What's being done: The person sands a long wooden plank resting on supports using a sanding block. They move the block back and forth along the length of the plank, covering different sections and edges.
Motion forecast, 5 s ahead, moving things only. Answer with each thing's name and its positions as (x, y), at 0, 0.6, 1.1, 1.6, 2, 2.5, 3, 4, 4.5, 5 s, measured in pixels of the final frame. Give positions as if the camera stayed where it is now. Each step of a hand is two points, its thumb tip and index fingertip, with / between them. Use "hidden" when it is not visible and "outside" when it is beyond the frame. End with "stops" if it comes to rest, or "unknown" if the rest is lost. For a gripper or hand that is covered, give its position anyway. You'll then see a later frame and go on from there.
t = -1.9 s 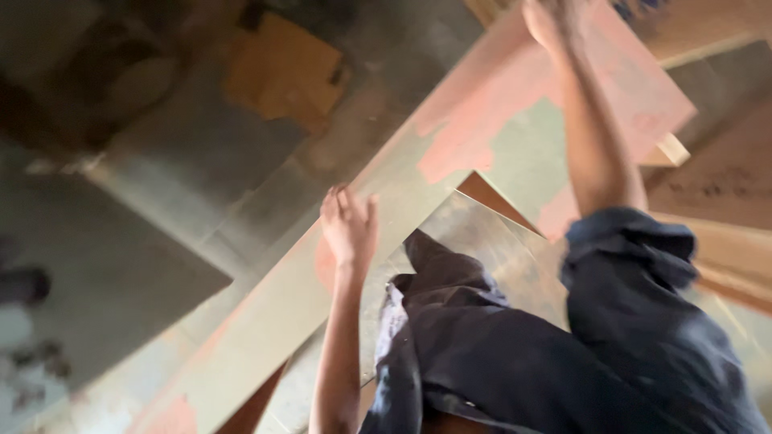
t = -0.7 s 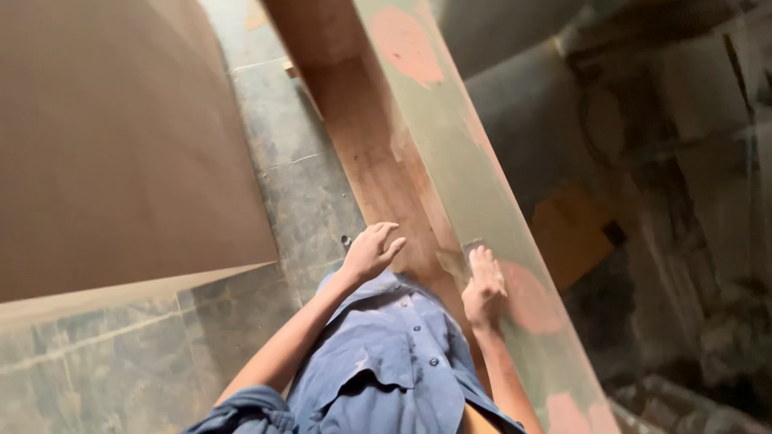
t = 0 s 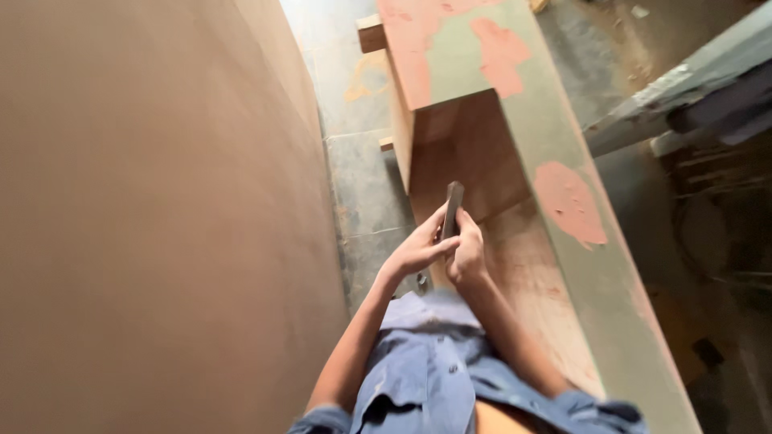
folded grey sandpaper: (451, 211) (425, 52) outside outside outside outside outside outside outside outside
left hand: (462, 243)/(459, 200) (424, 55)/(429, 45) outside outside outside outside outside outside outside outside
right hand: (463, 212)/(450, 211) (453, 69)/(446, 69) outside outside outside outside outside outside stops

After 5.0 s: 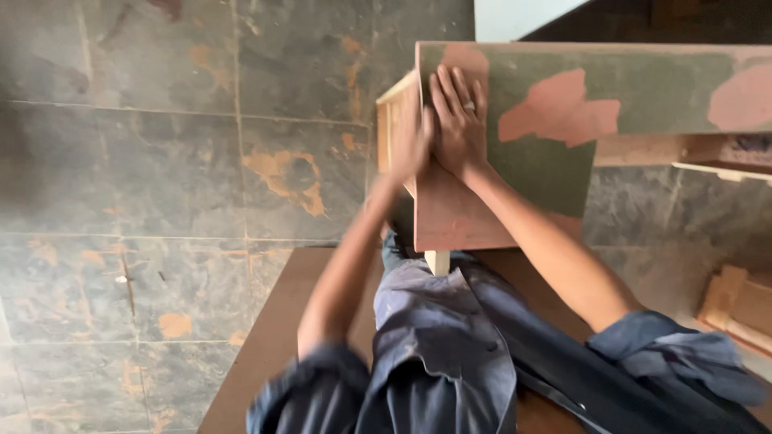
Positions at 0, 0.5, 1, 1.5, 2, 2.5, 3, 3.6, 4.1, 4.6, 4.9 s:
folded grey sandpaper: (421, 96) (420, 203) (410, 208) (417, 222) (412, 199) (414, 180) (411, 207) (419, 208) hidden hidden hidden
left hand: (426, 123)/(414, 91) (429, 204)/(418, 171) (417, 216)/(408, 189) (422, 217)/(409, 191) (417, 208)/(408, 186) (416, 201)/(408, 181) (417, 212)/(406, 190) (426, 228)/(414, 207) (435, 204)/(428, 175) (441, 163)/(429, 131) (432, 127)/(416, 94)
right hand: (429, 121)/(433, 87) (433, 122)/(441, 89) (433, 132)/(435, 104) (436, 174)/(430, 147) (433, 171)/(431, 145) (428, 171)/(428, 145) (429, 170)/(428, 143) (434, 169)/(432, 142) (437, 180)/(437, 153) (445, 182)/(442, 156) (440, 189)/(438, 161)

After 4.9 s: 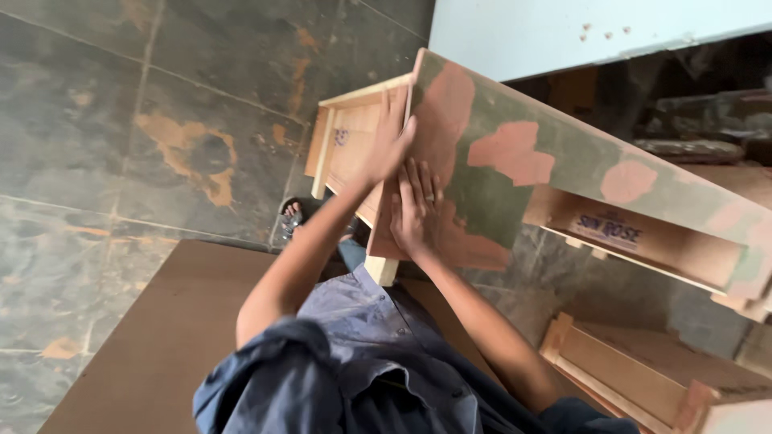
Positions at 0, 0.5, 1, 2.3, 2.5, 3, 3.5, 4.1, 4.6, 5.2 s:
folded grey sandpaper: hidden (425, 44) (432, 49) (427, 56) (414, 112) (387, 140) (399, 162) hidden hidden (406, 121)
left hand: (411, 133)/(403, 96) (433, 64)/(427, 29) (431, 64)/(423, 34) (423, 71)/(424, 47) (413, 129)/(409, 107) (386, 154)/(387, 141) (409, 185)/(391, 150) (400, 194)/(389, 157) (418, 132)/(408, 93) (413, 155)/(399, 114)
right hand: (400, 195)/(407, 167) (401, 200)/(408, 173) (401, 196)/(409, 168) (397, 189)/(406, 160) (399, 183)/(411, 155) (412, 180)/(420, 155) (415, 174)/(429, 148) (422, 163)/(433, 138) (431, 165)/(433, 143) (433, 157)/(435, 136)

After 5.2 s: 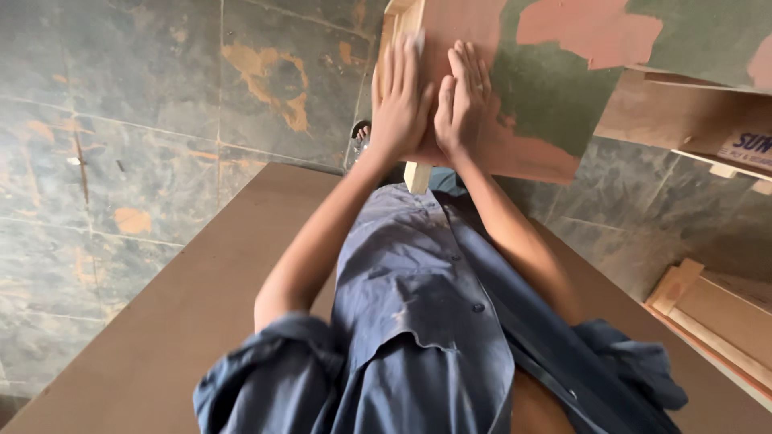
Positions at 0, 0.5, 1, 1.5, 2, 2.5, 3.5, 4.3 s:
folded grey sandpaper: (419, 46) (364, 92) (480, 184) (650, 219) (651, 256) (688, 273) outside outside
left hand: (433, 84)/(409, 39) (388, 119)/(381, 89) (498, 199)/(492, 184) (597, 265)/(593, 240) (600, 248)/(613, 245) (644, 253)/(649, 255) (754, 392)/(729, 354) outside
right hand: (449, 82)/(452, 56) (404, 128)/(430, 74) (644, 216)/(566, 127) outside/(721, 205) (519, 374)/(531, 306) (559, 359)/(594, 309) (664, 348)/(669, 326) (700, 387)/(724, 374)

